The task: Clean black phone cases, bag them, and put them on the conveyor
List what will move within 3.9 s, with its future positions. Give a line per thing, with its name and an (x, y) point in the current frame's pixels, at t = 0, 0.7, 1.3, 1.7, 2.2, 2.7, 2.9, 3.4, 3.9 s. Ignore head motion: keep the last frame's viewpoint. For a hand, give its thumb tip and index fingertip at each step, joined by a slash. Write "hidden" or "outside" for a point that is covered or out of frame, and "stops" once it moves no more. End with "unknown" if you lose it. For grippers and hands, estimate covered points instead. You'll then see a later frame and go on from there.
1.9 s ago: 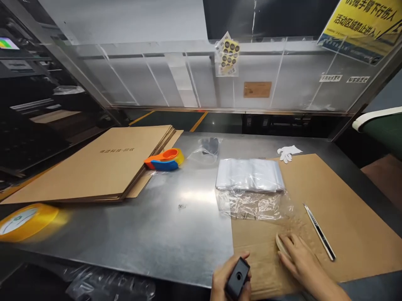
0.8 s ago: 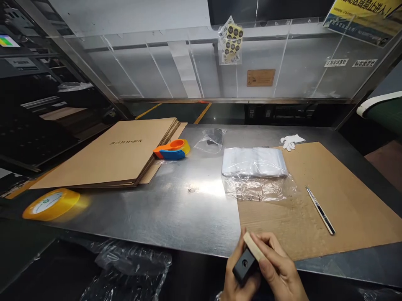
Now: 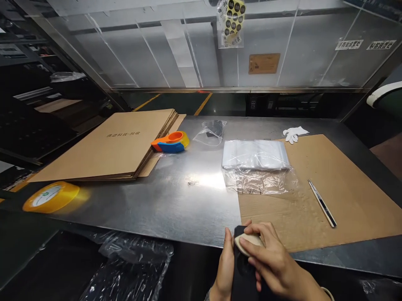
black phone case: (242, 268) (243, 254) (230, 242) (245, 251) (256, 254) (258, 265) (258, 267) (258, 268) (229, 241)
beige wedge-shaped polishing pad: (247, 243) (244, 271) (282, 220) (287, 215) stops
left hand: (230, 228)/(257, 227) (228, 226)/(247, 221) (232, 254)/(234, 218) (258, 264)/(240, 223) (252, 261)/(250, 232) (250, 241)/(273, 262) (249, 243)/(271, 260) (248, 244)/(271, 286) (217, 220)/(238, 215)
right hand: (260, 256)/(243, 240) (244, 277)/(232, 265) (281, 224)/(278, 209) (271, 249)/(266, 226) (268, 248)/(264, 235) (271, 248)/(263, 240) (271, 250)/(267, 245) (269, 248)/(270, 245) (294, 214)/(294, 208)

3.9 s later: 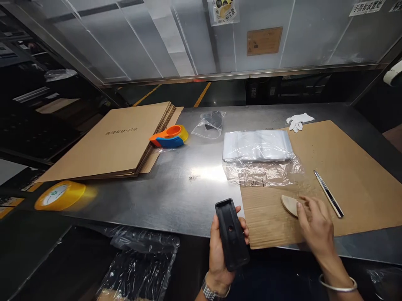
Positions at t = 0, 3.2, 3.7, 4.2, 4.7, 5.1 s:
black phone case: (232, 234) (205, 232) (204, 235) (207, 231) (210, 232) (211, 232)
cream and black utility knife: (329, 194) hidden hidden hidden (258, 260) (258, 260)
left hand: (219, 214)/(240, 208) (181, 241)/(202, 210) (181, 248)/(199, 212) (186, 232)/(204, 208) (190, 222)/(213, 205) (192, 223)/(214, 204)

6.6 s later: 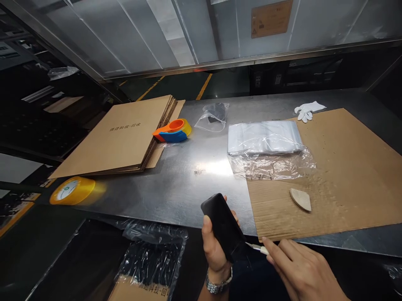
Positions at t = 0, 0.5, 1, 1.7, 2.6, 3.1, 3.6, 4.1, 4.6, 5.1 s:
black phone case: (224, 227) (227, 227) (236, 229) (248, 231) (267, 255) (268, 258) (262, 252) (256, 245) (250, 238) (258, 253)
cream and black utility knife: (267, 252) (267, 249) (265, 269) (270, 250) (277, 224) (282, 218) (281, 227) (275, 223) (285, 243) (297, 227)
right hand: (275, 256)/(263, 242) (273, 254)/(269, 253) (262, 261)/(266, 286) (260, 249)/(264, 260) (262, 231)/(257, 211) (269, 214)/(271, 228) (267, 231)/(274, 235) (261, 228)/(267, 232) (272, 252)/(261, 228) (278, 227)/(273, 228)

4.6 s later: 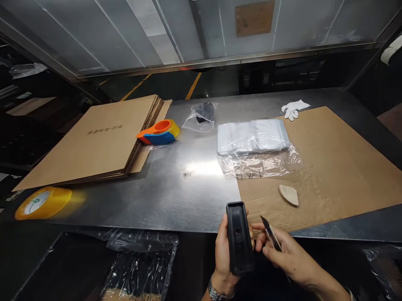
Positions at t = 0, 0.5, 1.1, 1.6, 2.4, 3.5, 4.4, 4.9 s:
black phone case: (239, 237) (248, 251) (257, 257) (252, 248) (244, 234) (253, 251) (257, 252) (252, 251)
cream and black utility knife: (273, 238) (284, 223) (278, 219) (269, 247) (284, 247) (270, 231) (264, 236) (265, 227)
left hand: (229, 213)/(250, 212) (236, 220)/(262, 222) (245, 225)/(269, 263) unknown
right hand: (260, 249)/(251, 226) (266, 224)/(262, 225) (263, 220)/(259, 222) (260, 235)/(251, 231) (276, 261)/(263, 229) (268, 232)/(266, 237) (265, 240)/(257, 233) (264, 231)/(260, 230)

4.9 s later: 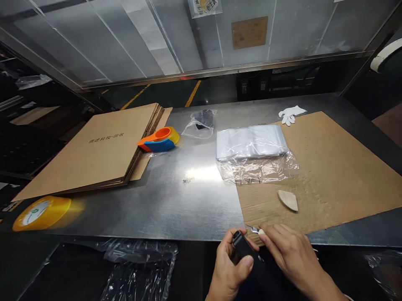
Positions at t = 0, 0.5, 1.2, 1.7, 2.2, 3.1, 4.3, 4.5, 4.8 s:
black phone case: (250, 259) (254, 259) (242, 219) (253, 211) (267, 201) stops
cream and black utility knife: (264, 234) (271, 234) (317, 193) (324, 202) stops
clear plastic bag: hidden hidden hidden hidden hidden (260, 147) (263, 151) (263, 158) (260, 174)
left hand: (251, 254)/(246, 232) (254, 255)/(249, 231) (234, 218)/(248, 223) unknown
right hand: (263, 238)/(259, 237) (255, 240)/(259, 245) (313, 189)/(314, 184) (280, 176)/(273, 177) (264, 155)/(266, 153) (266, 155)/(269, 155) (268, 159)/(272, 163) (269, 161)/(273, 168) (269, 185)/(264, 187)

